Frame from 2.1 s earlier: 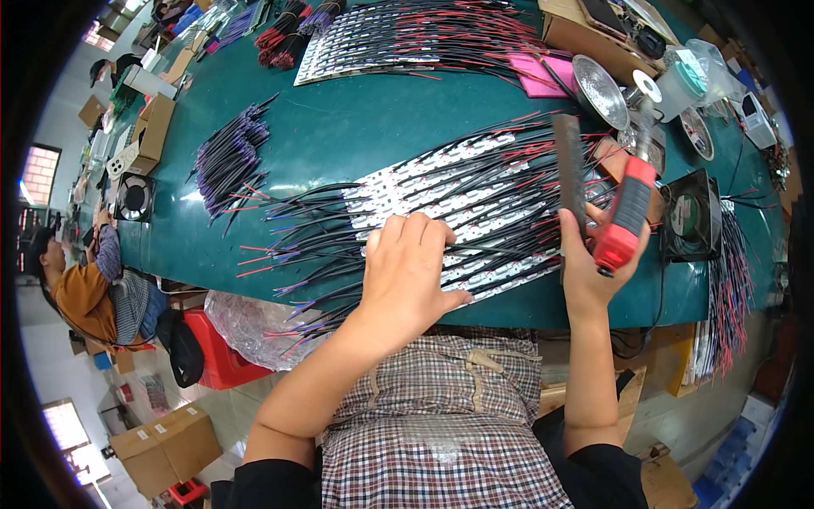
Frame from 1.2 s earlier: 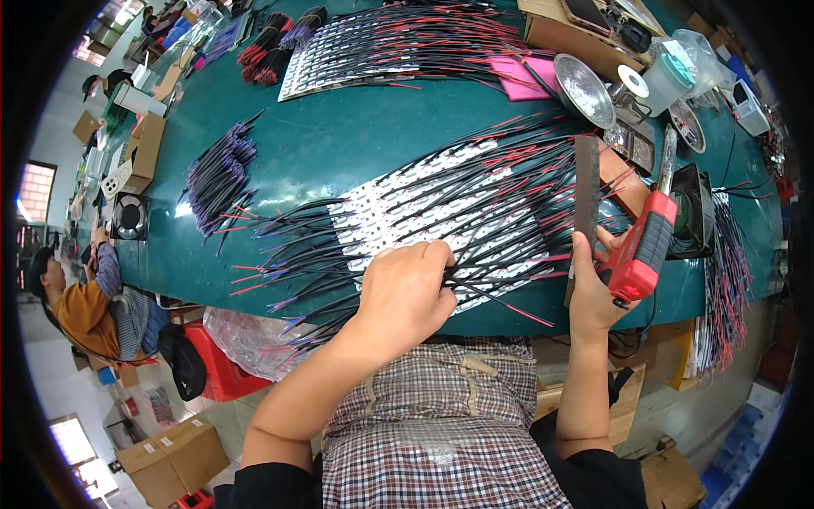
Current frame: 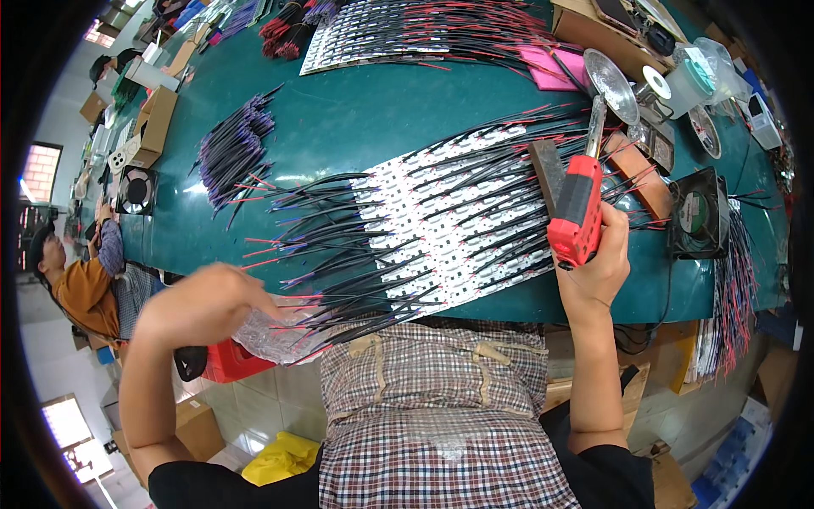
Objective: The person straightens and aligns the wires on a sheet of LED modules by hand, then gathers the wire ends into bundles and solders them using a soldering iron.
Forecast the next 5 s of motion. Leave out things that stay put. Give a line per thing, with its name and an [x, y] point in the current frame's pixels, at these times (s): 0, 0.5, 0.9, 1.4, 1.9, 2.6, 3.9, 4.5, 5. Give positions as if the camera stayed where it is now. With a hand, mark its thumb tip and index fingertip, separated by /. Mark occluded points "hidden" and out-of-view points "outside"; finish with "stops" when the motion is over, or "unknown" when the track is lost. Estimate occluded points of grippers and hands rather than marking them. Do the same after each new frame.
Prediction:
red soldering gun: [577, 206] [587, 208] [596, 214] [600, 220] [593, 223] [589, 222] hidden [587, 221] [591, 221]
dark metal bar: [551, 182] [557, 189] [560, 188] [569, 190] [568, 190] [566, 190] hidden [565, 191] [566, 193]
left hand: [237, 316]/[272, 319] [450, 323]/[484, 268] [404, 333]/[428, 284] [437, 258]/[450, 217] [421, 246]/[413, 223] [419, 229]/[411, 207] [413, 210]/[403, 182] [414, 201]/[404, 163] [405, 229]/[372, 174]
right hand: [560, 230]/[596, 200] [560, 230]/[600, 207] [560, 228]/[604, 207] stops

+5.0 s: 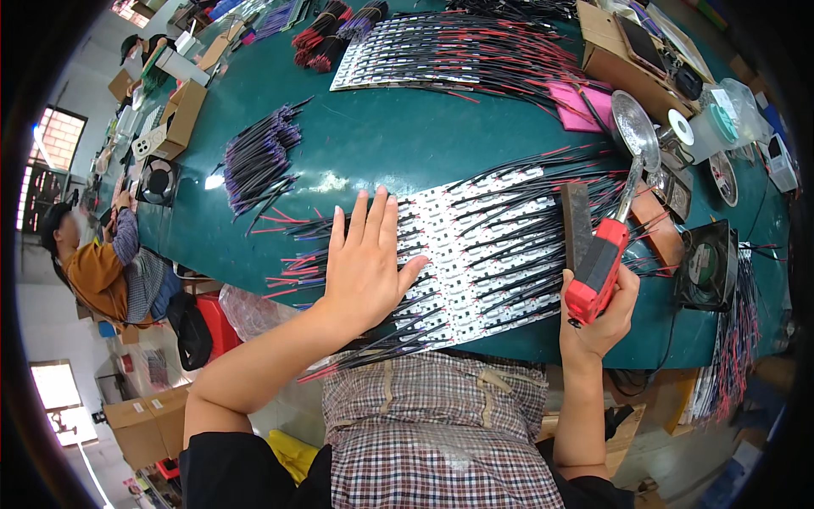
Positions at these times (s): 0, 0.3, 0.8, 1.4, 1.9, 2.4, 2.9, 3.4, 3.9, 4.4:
red soldering gun: [599, 265] [600, 264] [580, 249] [579, 246] [545, 250] [537, 242] [535, 246] [614, 261] [553, 290] [535, 289]
dark metal bar: [577, 235] [573, 230] [558, 223] [558, 198] [558, 198] [559, 213] [559, 229] [559, 246] [562, 231] [562, 231]
bundle of black wires with blue tips: hidden hidden hidden hidden [254, 161] [194, 176] [193, 186] [407, 195] [405, 196] [411, 192]
left hand: [418, 257]/[390, 201] [413, 262]/[391, 198] [414, 277]/[401, 212] [288, 223]/[276, 201] [262, 193]/[257, 165] [202, 167]/[207, 161] [198, 176]/[203, 167] [407, 205]/[387, 197] stops
right hand: [568, 272]/[610, 258] [565, 267]/[612, 255] [565, 269]/[593, 242] [574, 270]/[595, 241] [545, 281]/[571, 249] [549, 280]/[575, 246] [549, 279]/[568, 248] [562, 289]/[598, 266] [504, 332]/[516, 298] [492, 325]/[499, 302]

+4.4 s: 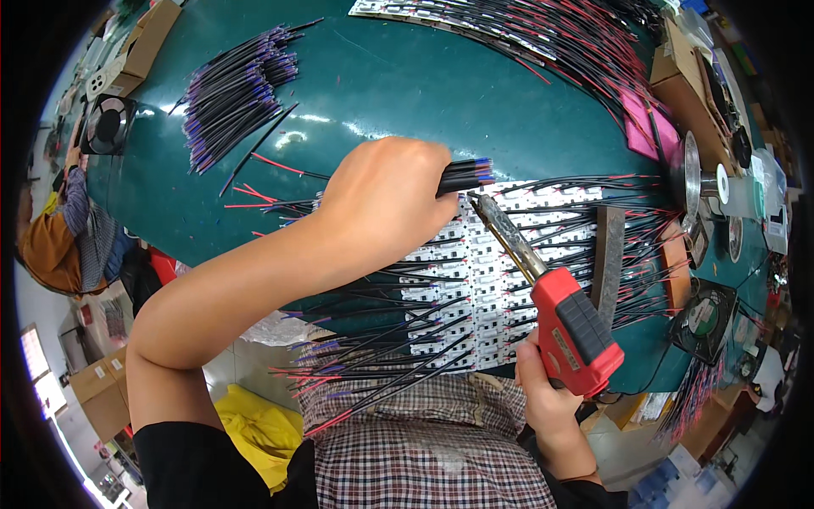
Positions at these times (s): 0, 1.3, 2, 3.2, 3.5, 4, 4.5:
red soldering gun: [570, 321] [573, 327] [566, 327] [593, 350] [585, 349] [570, 339] [575, 339]
bundle of black wires with blue tips: [452, 177] [468, 176] [475, 180] [452, 195] [457, 198] [467, 206] [472, 206]
left hand: [447, 192]/[422, 182] [446, 195]/[425, 182] [445, 196]/[431, 182] [441, 208]/[431, 189] [448, 216]/[425, 201] stops
right hand: [518, 349]/[528, 326] [517, 351]/[528, 333] [513, 353]/[522, 335] [534, 369]/[547, 350] [524, 370]/[540, 344] [509, 365]/[522, 341] [514, 361]/[526, 346]

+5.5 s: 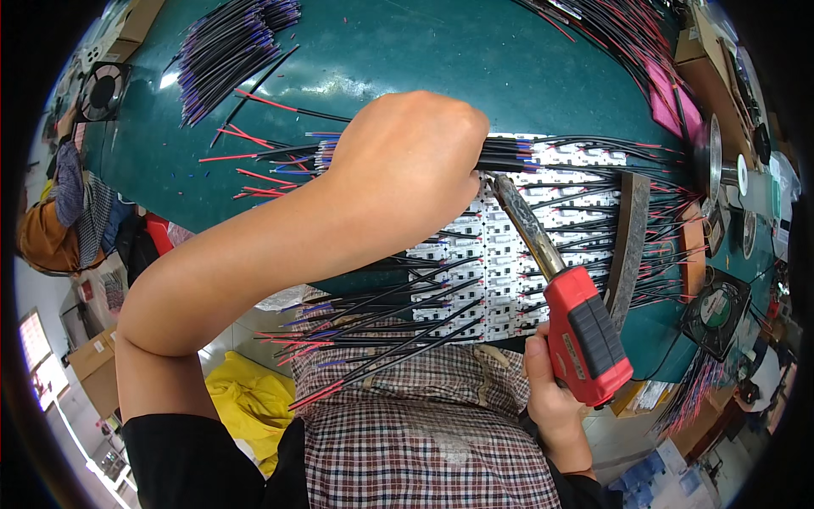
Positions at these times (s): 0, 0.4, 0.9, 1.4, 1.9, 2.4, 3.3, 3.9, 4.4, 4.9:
red soldering gun: [582, 324] [589, 323] [583, 317] [608, 330] [610, 343] [586, 341] [588, 341] [584, 342] [602, 348] [600, 363]
bundle of black wires with blue tips: [491, 155] [494, 156] [495, 160] [489, 144] [508, 133] [480, 179] [490, 177] [496, 182] [486, 153] [489, 195]
left hand: [459, 169]/[447, 150] [460, 168]/[447, 152] [466, 172]/[445, 155] [468, 168]/[454, 142] [466, 145]/[482, 115] [460, 193]/[447, 171] [461, 190]/[447, 172] [462, 192]/[450, 176] [481, 179]/[460, 156] [471, 198]/[471, 170]
right hand: [520, 346]/[535, 324] [526, 340]/[538, 321] [520, 338]/[535, 315] [545, 343]/[564, 324] [544, 355]/[564, 333] [520, 356]/[535, 341] [524, 359]/[535, 340] [526, 357]/[539, 339] [539, 358]/[556, 341] [536, 372]/[555, 350]

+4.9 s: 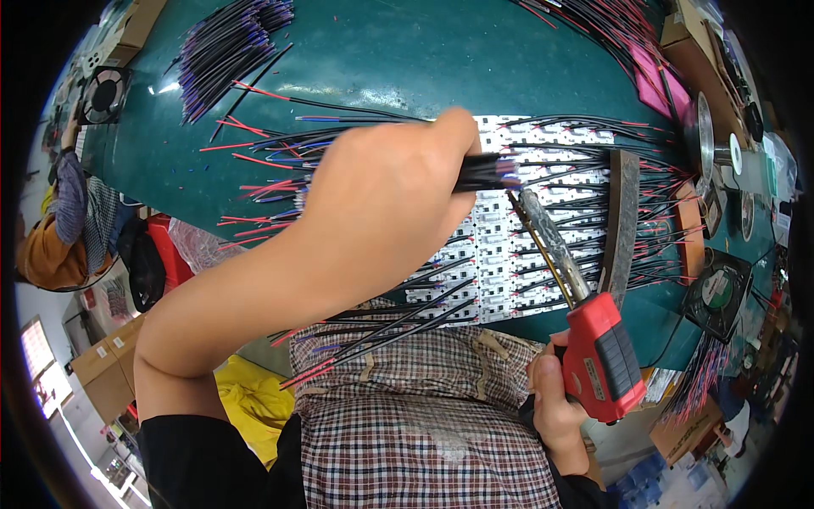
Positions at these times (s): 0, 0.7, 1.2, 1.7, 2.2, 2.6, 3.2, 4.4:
red soldering gun: [600, 346] [571, 337] [579, 342] [571, 340] [578, 348] [588, 346] [584, 363] [565, 360]
bundle of black wires with blue tips: [474, 173] [474, 191] [481, 192] [478, 186] [483, 194] [472, 162] [473, 199] [483, 200]
left hand: [456, 178]/[455, 150] [452, 201]/[440, 184] [452, 202]/[443, 185] [453, 202]/[444, 181] [452, 206]/[444, 185] [463, 182]/[446, 158] [463, 216]/[445, 196] [462, 216]/[446, 197]
right hand: [534, 358]/[553, 334] [512, 352]/[525, 338] [518, 354]/[529, 342] [516, 353]/[529, 339] [517, 360]/[530, 349] [526, 359]/[540, 337] [520, 377]/[535, 354] [510, 365]/[525, 350]

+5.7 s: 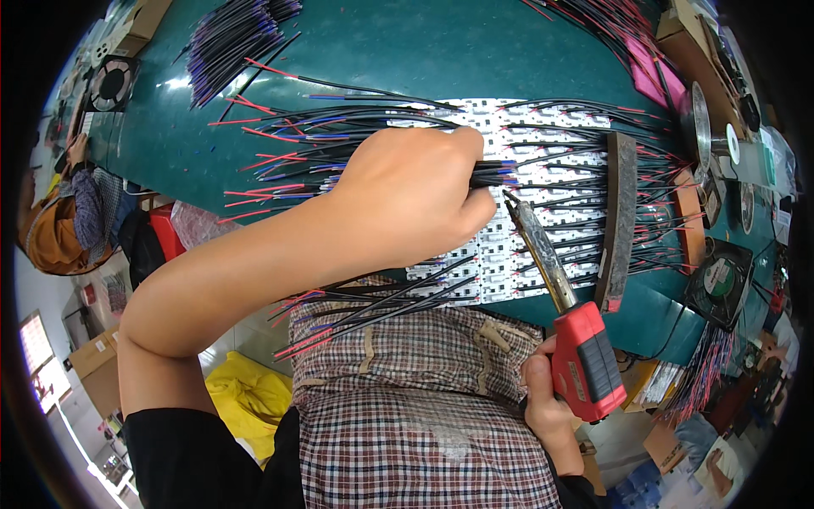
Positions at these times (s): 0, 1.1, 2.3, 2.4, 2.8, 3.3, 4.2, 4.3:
red soldering gun: [584, 352] [562, 355] [563, 358] [562, 358] [578, 367] [590, 396] [567, 368] [565, 365]
bundle of black wires with blue tips: [483, 174] [476, 208] [481, 207] [480, 207] [480, 201] [447, 139] [473, 230] [472, 230]
left hand: [464, 190]/[453, 170] [456, 223]/[441, 201] [459, 220]/[449, 199] [459, 220]/[449, 199] [464, 215]/[454, 195] [439, 154]/[431, 130] [461, 243]/[449, 227] [461, 243]/[450, 225]
right hand: [525, 359]/[535, 347] [508, 367]/[520, 351] [506, 373]/[518, 358] [505, 374]/[517, 358] [515, 378]/[525, 361] [530, 397]/[544, 387] [509, 381]/[521, 367] [508, 379]/[521, 363]

